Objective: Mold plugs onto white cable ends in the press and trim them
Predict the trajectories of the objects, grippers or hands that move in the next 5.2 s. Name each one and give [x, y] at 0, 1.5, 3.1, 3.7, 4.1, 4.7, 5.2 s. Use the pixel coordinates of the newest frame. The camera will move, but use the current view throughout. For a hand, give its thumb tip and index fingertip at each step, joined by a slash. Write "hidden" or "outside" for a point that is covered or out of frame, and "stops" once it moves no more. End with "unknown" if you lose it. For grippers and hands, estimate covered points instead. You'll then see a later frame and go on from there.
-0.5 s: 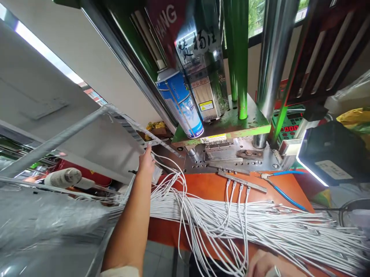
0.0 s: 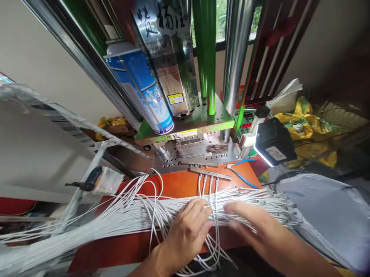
four white cables in a metal holder bar: [208, 182] [197, 151] [207, 177] [194, 155] stops
left hand: [209, 222]/[217, 215] [189, 148]/[195, 142] [187, 150]/[192, 145] [176, 159]/[177, 146] unknown

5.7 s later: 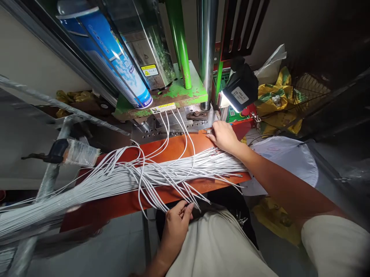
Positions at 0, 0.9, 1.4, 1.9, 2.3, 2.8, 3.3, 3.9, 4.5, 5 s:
blue-handled cutting pliers: [210, 132] hidden hidden [190, 128] [186, 134] [185, 133] [185, 139] [186, 134] [187, 134] [185, 137]
white cable with molded plug: hidden hidden hidden [176, 137] [172, 132] [170, 135] stops

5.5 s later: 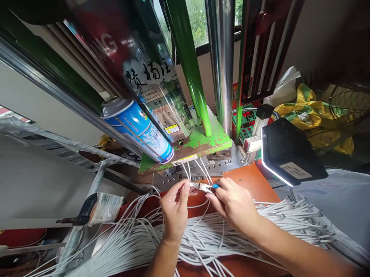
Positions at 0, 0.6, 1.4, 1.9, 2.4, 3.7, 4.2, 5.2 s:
blue-handled cutting pliers: [212, 187] [212, 188] [212, 188] [211, 193] [208, 196] [214, 213] [212, 191] [211, 197]
white cable with molded plug: [192, 185] [193, 185] [187, 187] [188, 192] [191, 190] [190, 189] [189, 186] [191, 190]
left hand: [186, 185]/[189, 181] [192, 193]/[193, 187] [186, 193]/[187, 186] [193, 192]/[194, 194] [190, 187]/[193, 200] [190, 192]/[195, 202] [187, 185]/[196, 189] [189, 189]/[197, 193]
right hand: [208, 194]/[218, 203] [208, 193]/[217, 200] [211, 193]/[221, 200] [208, 199]/[220, 207] [207, 198]/[220, 215] [206, 201]/[225, 228] [209, 198]/[221, 206] [208, 201]/[217, 208]

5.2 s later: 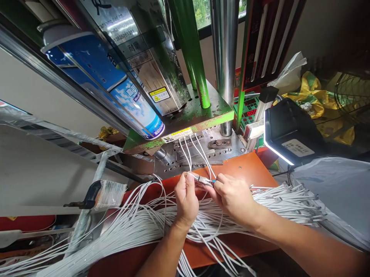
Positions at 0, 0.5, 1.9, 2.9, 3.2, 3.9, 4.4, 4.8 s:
left hand: [190, 174]/[198, 179] [187, 171]/[193, 176] [194, 169]/[199, 175] [186, 173]/[194, 179] [189, 169]/[195, 181] [191, 168]/[192, 183] [192, 170]/[192, 187] [192, 171]/[193, 188]

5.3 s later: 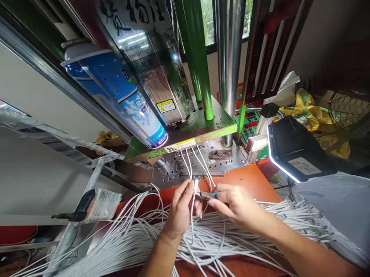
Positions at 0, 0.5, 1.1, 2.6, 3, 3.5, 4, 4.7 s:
blue-handled cutting pliers: [211, 195] [212, 193] [214, 191] [217, 186] [216, 188] [215, 186] [210, 200] [215, 195]
left hand: [193, 182]/[197, 194] [194, 183]/[197, 183] [192, 185]/[194, 181] [193, 192]/[196, 183] [192, 192]/[195, 183] [193, 189]/[197, 184] [196, 190]/[200, 199] [191, 186]/[199, 194]
right hand: [210, 200]/[224, 214] [211, 197]/[221, 208] [212, 196]/[223, 206] [214, 191]/[224, 198] [214, 192]/[224, 199] [211, 193]/[224, 199] [210, 203]/[227, 223] [211, 202]/[222, 209]

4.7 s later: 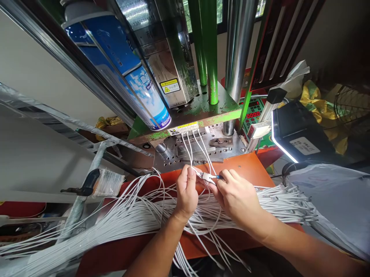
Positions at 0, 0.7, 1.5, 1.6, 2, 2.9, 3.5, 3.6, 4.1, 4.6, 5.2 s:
blue-handled cutting pliers: [214, 178] [212, 178] [221, 181] [219, 180] [218, 179] [228, 209] [222, 186] [222, 185] [231, 209] [226, 200] [220, 196]
white cable with molded plug: [194, 169] [194, 170] [202, 172] [201, 172] [200, 171] [210, 177] [203, 175] [201, 173] [210, 179] [205, 176] [203, 179]
left hand: [192, 168]/[198, 176] [192, 167]/[195, 178] [199, 169]/[200, 182] [197, 170]/[201, 182] [197, 170]/[200, 182] [209, 173]/[201, 190] [200, 176]/[204, 186] [199, 176]/[204, 186] [208, 178]/[202, 194] [204, 177]/[202, 192] [203, 182]/[205, 188]
right hand: [210, 184]/[219, 190] [209, 182]/[217, 189] [220, 185]/[227, 195] [217, 185]/[224, 194] [214, 184]/[221, 192] [231, 190]/[242, 214] [219, 191]/[224, 202] [219, 191]/[223, 202] [227, 200]/[243, 226] [226, 201]/[237, 222] [222, 197]/[231, 223]

